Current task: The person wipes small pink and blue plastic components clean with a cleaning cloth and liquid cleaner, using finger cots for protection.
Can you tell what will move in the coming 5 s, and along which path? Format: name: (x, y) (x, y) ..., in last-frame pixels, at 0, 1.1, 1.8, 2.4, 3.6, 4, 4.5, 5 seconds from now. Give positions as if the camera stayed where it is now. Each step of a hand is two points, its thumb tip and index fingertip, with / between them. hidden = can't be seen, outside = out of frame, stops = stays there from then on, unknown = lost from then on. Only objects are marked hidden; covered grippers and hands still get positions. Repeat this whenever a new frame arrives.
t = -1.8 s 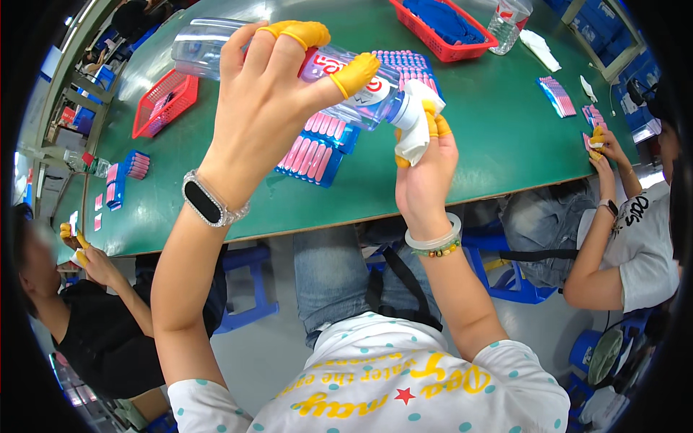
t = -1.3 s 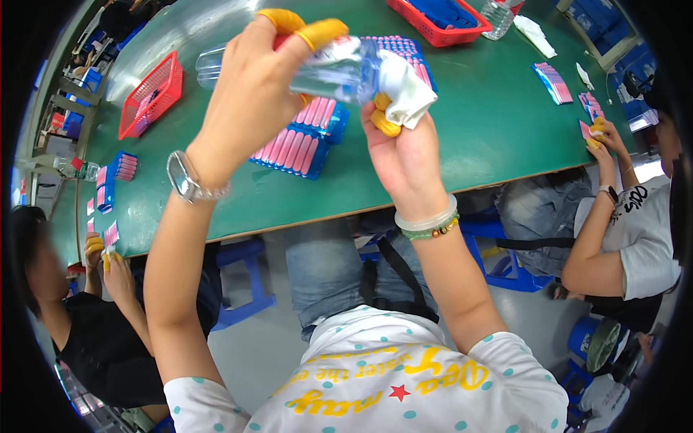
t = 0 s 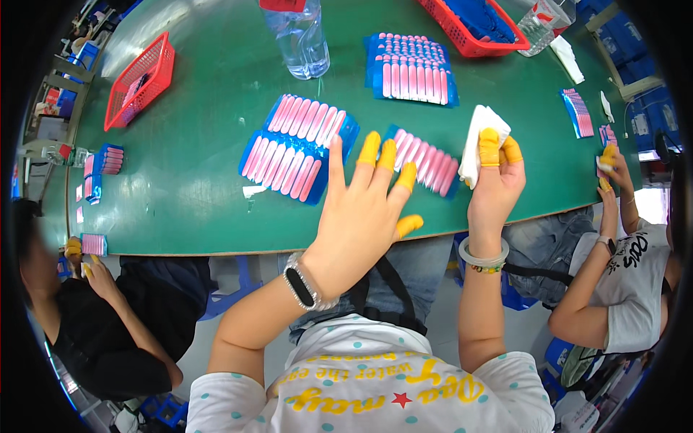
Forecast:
white cleaning cloth: (481, 139) (394, 174) (426, 145) (449, 147) (472, 165) (450, 216) (472, 206) (488, 169)
blue sheet of pink plastic strips: (422, 162) (411, 179) (439, 184) (438, 180) (439, 180) (440, 177) (408, 169) (306, 115)
left hand: (412, 215)/(405, 163) (400, 227)/(427, 212) (407, 231)/(433, 209) (405, 232)/(415, 221) (405, 233)/(431, 195) (405, 223)/(429, 192) (408, 244)/(410, 188) (381, 179)/(363, 124)
right hand: (484, 138)/(483, 128) (401, 186)/(401, 163) (429, 149)/(430, 126) (449, 160)/(451, 141) (468, 178)/(476, 160) (456, 218)/(463, 196) (473, 199)/(481, 187) (489, 163)/(492, 158)

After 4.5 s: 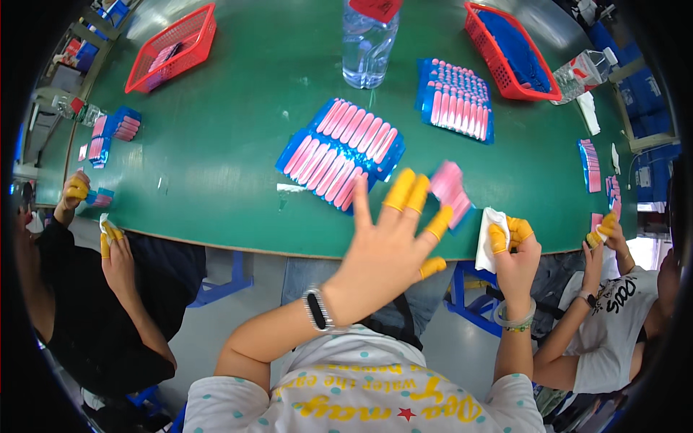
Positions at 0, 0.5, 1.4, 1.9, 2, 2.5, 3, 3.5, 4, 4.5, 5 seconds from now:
white cleaning cloth: (491, 236) (511, 205) (438, 191) (456, 184) (450, 190) (460, 187) (456, 193) (486, 214) (492, 212) (496, 195) (505, 193)
blue sheet of pink plastic strips: (450, 195) (365, 123) (365, 124) (365, 124) (365, 124) (365, 124) (365, 124) (365, 124) (365, 124) hidden hidden
blue sheet of pink plastic strips: (459, 115) (459, 115) (444, 223) (451, 216) (450, 217) (451, 211) (443, 211) (451, 207) (449, 213) (359, 129) (356, 125)
blue sheet of pink plastic strips: hidden hidden (468, 120) (468, 120) (468, 120) (468, 120) (468, 120) (468, 120) (468, 120) (468, 120) (461, 154)
left hand: (433, 263)/(446, 212) (423, 199)/(417, 144) (410, 263)/(441, 246) (420, 254)/(450, 239) (418, 255)/(450, 242) (414, 255)/(441, 241) (406, 251)/(430, 216) (410, 252)/(435, 213) (420, 263)/(443, 228) (393, 196)/(387, 146) (451, 222)/(446, 173)
right hand: (493, 230)/(501, 220) (514, 200)/(516, 195) (439, 197)/(443, 173) (452, 197)/(457, 178) (447, 204)/(453, 184) (458, 201)/(463, 184) (456, 210)/(466, 195) (480, 220)/(493, 205) (492, 214)/(502, 196) (497, 192)/(503, 180) (510, 188)/(515, 178)

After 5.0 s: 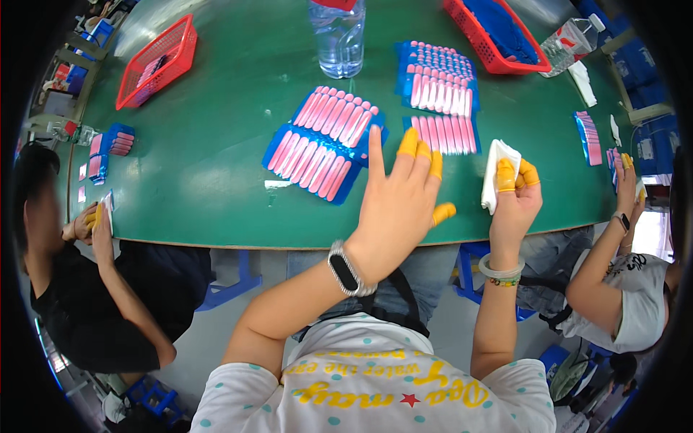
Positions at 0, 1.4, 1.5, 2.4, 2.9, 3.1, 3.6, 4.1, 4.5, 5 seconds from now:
white cleaning cloth: (497, 171) (456, 161) (433, 183) (475, 187) (482, 195) (457, 221) (483, 197) (489, 187) (486, 189) (420, 186)
blue sheet of pink plastic strips: (444, 134) (449, 193) (442, 199) (447, 195) (446, 194) (444, 188) (382, 141) (334, 119) stops
blue sheet of pink plastic strips: (441, 95) (441, 95) (441, 95) (441, 95) (441, 95) (441, 95) (441, 95) (441, 95) (449, 171) (436, 194)
left hand: (442, 205)/(432, 155) (421, 250)/(449, 222) (419, 250)/(447, 223) (412, 243)/(429, 200) (411, 242)/(442, 210) (410, 244)/(439, 210) (391, 219)/(377, 160) (436, 197)/(432, 142) (432, 217)/(431, 177) (413, 247)/(434, 226)
right hand: (501, 165)/(506, 155) (454, 173)/(459, 156) (449, 184)/(451, 166) (471, 197)/(478, 176) (477, 210)/(486, 189) (461, 228)/(471, 211) (483, 197)/(492, 178) (492, 183)/(498, 170) (490, 183)/(495, 169) (433, 194)/(442, 183)

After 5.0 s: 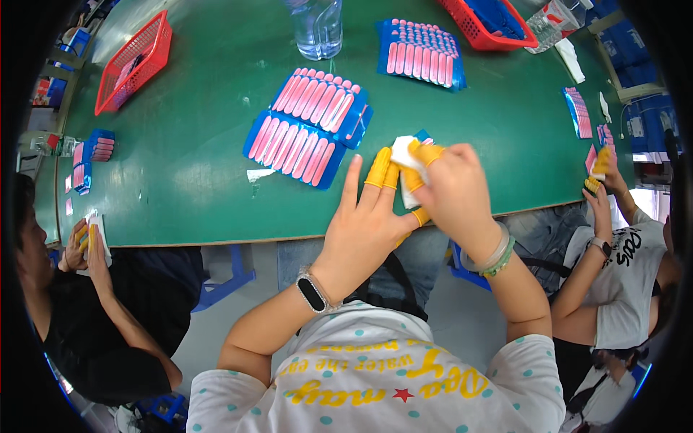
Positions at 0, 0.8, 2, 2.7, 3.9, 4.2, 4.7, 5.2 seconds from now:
white cleaning cloth: (407, 166) (444, 139) (448, 178) (479, 177) (456, 162) (408, 163) (409, 156) (427, 138)
blue sheet of pink plastic strips: (424, 173) (435, 172) (424, 162) (420, 172) (323, 111) stops
blue sheet of pink plastic strips: (419, 64) (419, 64) (419, 64) (419, 64) (431, 155) (426, 161) stops
left hand: (405, 230)/(425, 207) (406, 216)/(433, 201) (392, 219)/(423, 185) (410, 236)/(409, 179) (419, 237)/(431, 187) (417, 232)/(434, 199) (416, 229)/(434, 202) (416, 228)/(440, 200)
right hand: (422, 173)/(430, 161) (439, 154)/(448, 140) (455, 188)/(462, 172) (476, 182)/(486, 166) (460, 160)/(468, 138) (417, 169)/(422, 147) (421, 156)/(428, 144) (427, 159)/(433, 145)

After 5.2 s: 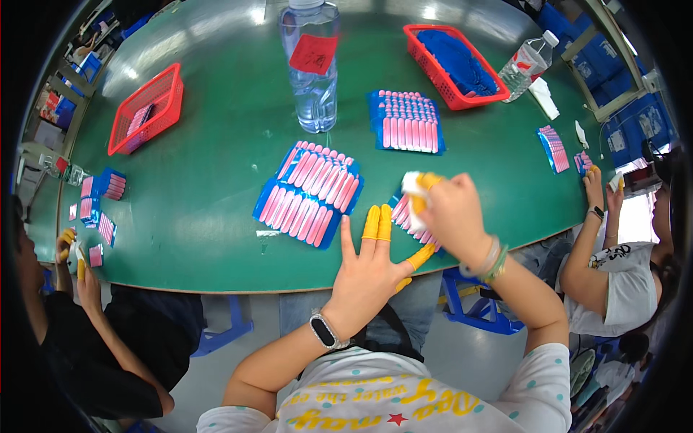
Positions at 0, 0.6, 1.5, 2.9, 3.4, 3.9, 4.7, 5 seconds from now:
white cleaning cloth: (415, 198) (439, 193) (437, 236) (461, 220) (401, 212) (414, 189) (432, 196) (443, 200)
blue sheet of pink plastic strips: (417, 220) (425, 220) (415, 216) (324, 175) stops
blue sheet of pink plastic strips: (409, 135) (409, 135) (409, 135) (418, 203) (409, 229) (416, 224) stops
left hand: (408, 278)/(427, 252) (413, 277)/(420, 234) (403, 279)/(417, 234) (414, 262)/(402, 215) (400, 288)/(419, 255) (399, 282)/(419, 255) (401, 275)/(423, 259) (400, 277)/(421, 250)
right hand: (415, 217)/(419, 204) (439, 199)/(448, 195) (445, 242)/(453, 229) (462, 219)/(469, 209) (406, 220)/(415, 211) (407, 208)/(411, 193) (430, 208)/(439, 203) (442, 205)/(449, 194)

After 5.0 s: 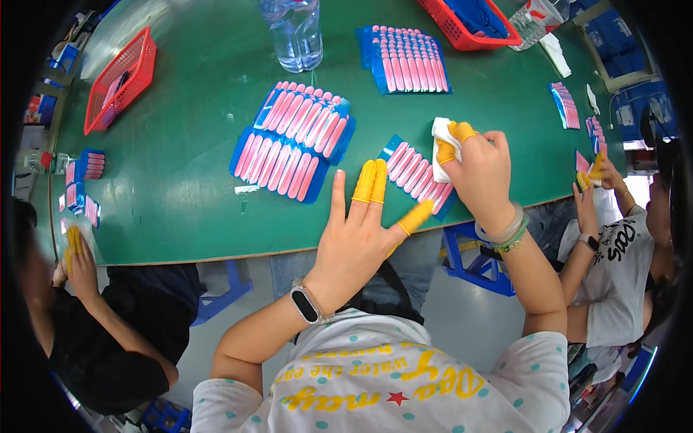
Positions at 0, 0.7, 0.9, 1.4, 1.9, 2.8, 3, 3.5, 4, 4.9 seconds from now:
white cleaning cloth: (444, 147) (447, 161) (444, 164) (438, 201) (440, 222) (464, 161) (472, 164) (424, 146) (409, 153) (426, 142)
blue sheet of pink plastic strips: (418, 175) (414, 172) (413, 172) (411, 171) (419, 175) (304, 116) stops
blue sheet of pink plastic strips: (415, 75) (415, 75) (415, 75) (415, 75) (415, 75) (413, 89) (430, 137) (427, 181) stops
left hand: (397, 233)/(420, 203) (392, 233)/(402, 188) (391, 227)/(413, 196) (392, 232)/(419, 198) (398, 243)/(416, 196) (423, 161)/(404, 114) (422, 187)/(407, 139) (412, 226)/(420, 206) (406, 229)/(426, 205) (402, 222)/(427, 207)
right hand: (443, 153)/(451, 141) (441, 173)/(451, 158) (443, 175)/(452, 160) (437, 201)/(450, 185) (440, 223)/(451, 212) (468, 157)/(475, 145) (475, 159)/(481, 147) (431, 155)/(431, 130) (418, 158)/(425, 146) (424, 157)/(433, 149)

